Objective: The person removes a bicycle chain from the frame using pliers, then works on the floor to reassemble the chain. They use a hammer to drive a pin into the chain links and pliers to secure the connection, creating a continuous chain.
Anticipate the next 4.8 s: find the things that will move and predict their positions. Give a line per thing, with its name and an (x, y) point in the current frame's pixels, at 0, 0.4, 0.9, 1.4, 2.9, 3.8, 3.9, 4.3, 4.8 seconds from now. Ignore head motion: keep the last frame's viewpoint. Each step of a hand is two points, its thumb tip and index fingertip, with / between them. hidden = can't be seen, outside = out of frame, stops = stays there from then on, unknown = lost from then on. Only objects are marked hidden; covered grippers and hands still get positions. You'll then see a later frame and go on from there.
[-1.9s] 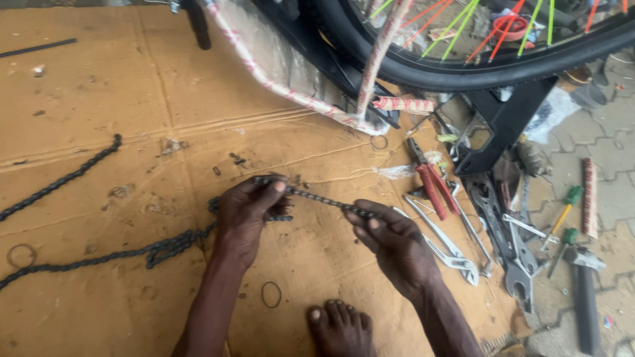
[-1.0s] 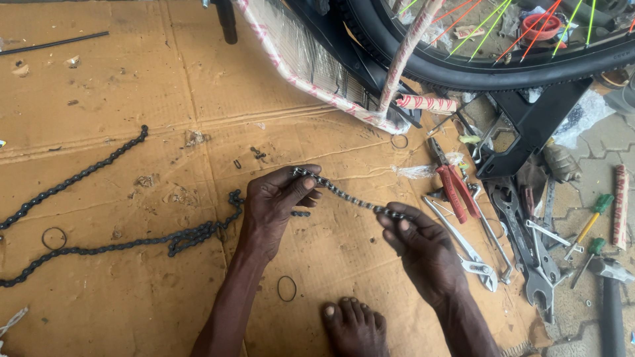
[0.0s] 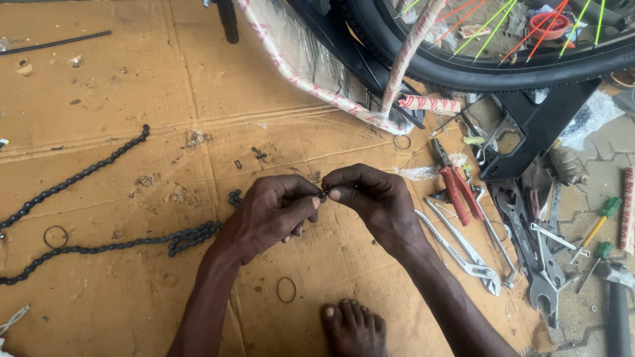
short piece of bicycle chain: (321, 193) (294, 188) (249, 187) (259, 187) (304, 185) stops
black-handled hammer: (617, 305) (617, 305) (617, 305) (617, 305) (617, 305) (617, 305) (617, 305) (617, 305) (606, 279)
left hand: (317, 203)/(320, 205) (290, 196)/(293, 191) (256, 189)/(256, 181) (264, 188)/(264, 180) (308, 184)/(306, 179) (304, 184)/(300, 178) (305, 184)/(300, 177) (307, 183)/(305, 176) (306, 179)/(302, 179)
right hand: (333, 196)/(327, 184) (339, 186)/(334, 177) (315, 176)/(311, 164) (319, 178)/(314, 166) (321, 184)/(317, 176) (347, 193)/(348, 179) (389, 210)/(391, 195) (384, 291)/(384, 281) (323, 317)/(320, 294)

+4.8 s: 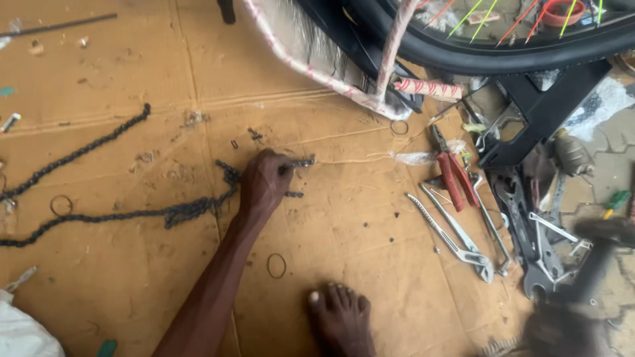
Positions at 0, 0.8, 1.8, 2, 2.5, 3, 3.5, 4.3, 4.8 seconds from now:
short piece of bicycle chain: (296, 164) (294, 162) (294, 162) (295, 163) (289, 159) (243, 141) (249, 152) (291, 166) (294, 162)
black-handled hammer: (593, 266) (359, 140) (311, 169) (341, 129) (333, 198) (323, 213) stops
left hand: (296, 159)/(292, 159) (289, 160)/(288, 161) (292, 163)/(293, 158) (291, 161)/(292, 157) (291, 156)/(289, 153) (253, 139)/(248, 135) (255, 152)/(249, 148) (298, 161)/(297, 155) (294, 153)/(292, 149)
right hand: (308, 295)/(307, 273) (338, 179)/(360, 138) (330, 196)/(345, 162) (345, 179)/(371, 143) (354, 206)/(354, 195) (297, 172)/(289, 159) (279, 152)/(281, 142) (321, 165)/(314, 156) (317, 169)/(309, 157)

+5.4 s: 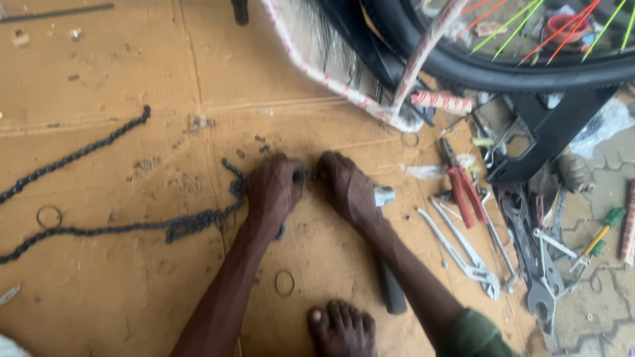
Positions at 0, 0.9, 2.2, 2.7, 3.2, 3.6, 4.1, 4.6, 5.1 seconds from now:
right hand: (322, 168)/(319, 160) (318, 171)/(312, 164) (321, 137)/(318, 134) (329, 147)/(330, 149) (314, 171)/(314, 163) (312, 173)/(312, 164) (316, 170)/(314, 164) (317, 148)/(311, 136) (339, 131)/(327, 110)

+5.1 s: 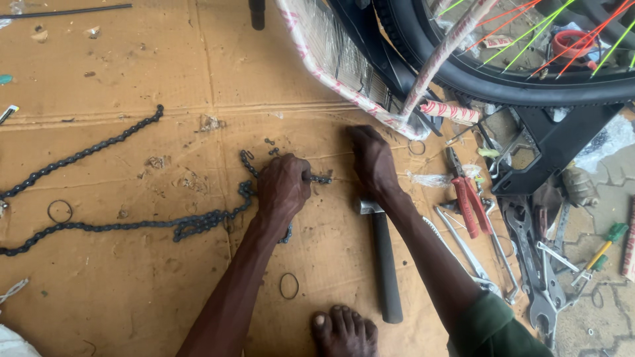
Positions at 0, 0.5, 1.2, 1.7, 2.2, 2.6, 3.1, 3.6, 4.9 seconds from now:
short piece of bicycle chain: (316, 178) (314, 176) (313, 179) (312, 178) (312, 178) (313, 179) (317, 179) (314, 179) (324, 165)
black-handled hammer: (383, 252) (383, 252) (383, 252) (383, 252) (383, 252) (383, 252) (382, 241) (359, 217) (390, 253)
left hand: (310, 177)/(313, 176) (308, 169)/(312, 169) (309, 176)/(312, 173) (309, 177)/(312, 172) (309, 179)/(311, 174) (310, 179)/(310, 175) (305, 178)/(308, 179) (310, 173)/(310, 174) (323, 173)/(325, 170)
right hand: (349, 138)/(338, 116) (329, 140)/(323, 134) (324, 179)/(322, 158) (325, 183)/(321, 161) (328, 182)/(317, 155) (323, 173)/(317, 149) (370, 254)/(392, 236) (357, 232)/(368, 201) (384, 250)/(391, 241)

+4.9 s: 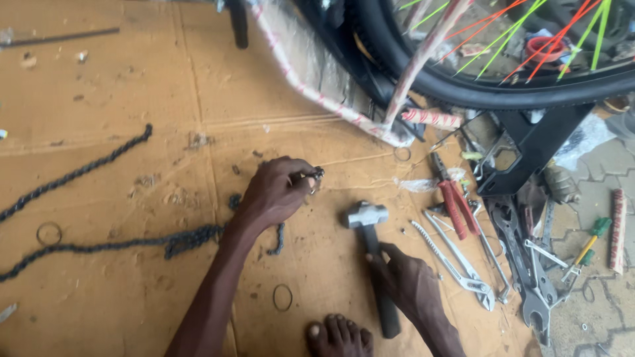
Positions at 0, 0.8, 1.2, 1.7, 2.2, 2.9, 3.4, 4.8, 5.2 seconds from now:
short piece of bicycle chain: (312, 175) (315, 193) (295, 175) (292, 181) (296, 187) (256, 147) (253, 144) (230, 163) (227, 169)
black-handled hammer: (375, 256) (367, 237) stops
red-handled pliers: (451, 194) (447, 178) (401, 203) (346, 227) (344, 229) (338, 237) (336, 236) (332, 239) (331, 242)
left hand: (311, 183)/(313, 179) (311, 198)/(315, 190) (290, 187)/(296, 176) (286, 187)/(291, 180) (276, 202)/(294, 182) (280, 201)/(296, 184) (274, 207)/(294, 187) (279, 207)/(289, 192) (280, 204)/(289, 192)
right hand: (375, 256)/(382, 247) (436, 180)/(451, 179) (398, 211)/(386, 211) (347, 247)/(336, 232) (344, 251)/(337, 239) (345, 250)/(337, 246) (338, 252)/(331, 239) (330, 262)/(325, 249) (327, 263)/(319, 250)

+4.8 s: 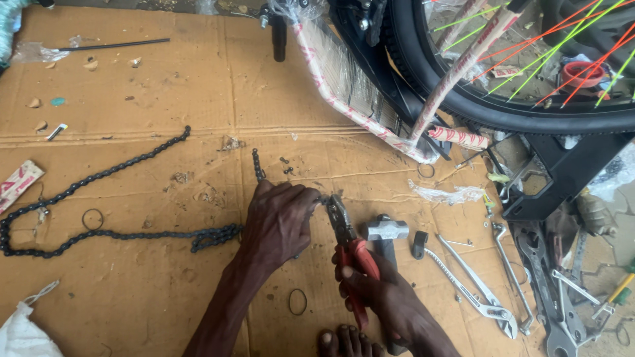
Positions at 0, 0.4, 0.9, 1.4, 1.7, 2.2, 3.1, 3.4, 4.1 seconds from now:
short piece of bicycle chain: (259, 169) (256, 174) (263, 178) (313, 183) (316, 168) (329, 186) (302, 176) (306, 170) (361, 189)
red-handled pliers: (350, 250) (350, 253) (348, 250) (351, 242) (350, 236) (354, 236) (453, 200) (423, 212) (413, 278)
left hand: (301, 214)/(312, 200) (302, 211)/(312, 200) (310, 203)/(316, 195) (309, 187)/(316, 190) (309, 173)/(319, 185) (322, 188)/(328, 198) (302, 182)/(304, 177) (307, 177)/(311, 168) (293, 246)/(308, 233)
right hand: (347, 272)/(342, 259) (344, 274)/(337, 260) (344, 273)/(331, 263) (354, 256)/(343, 243) (351, 252)/(340, 235) (348, 258)/(339, 251) (435, 214)/(440, 206) (399, 234)/(413, 210) (372, 197)/(363, 193)

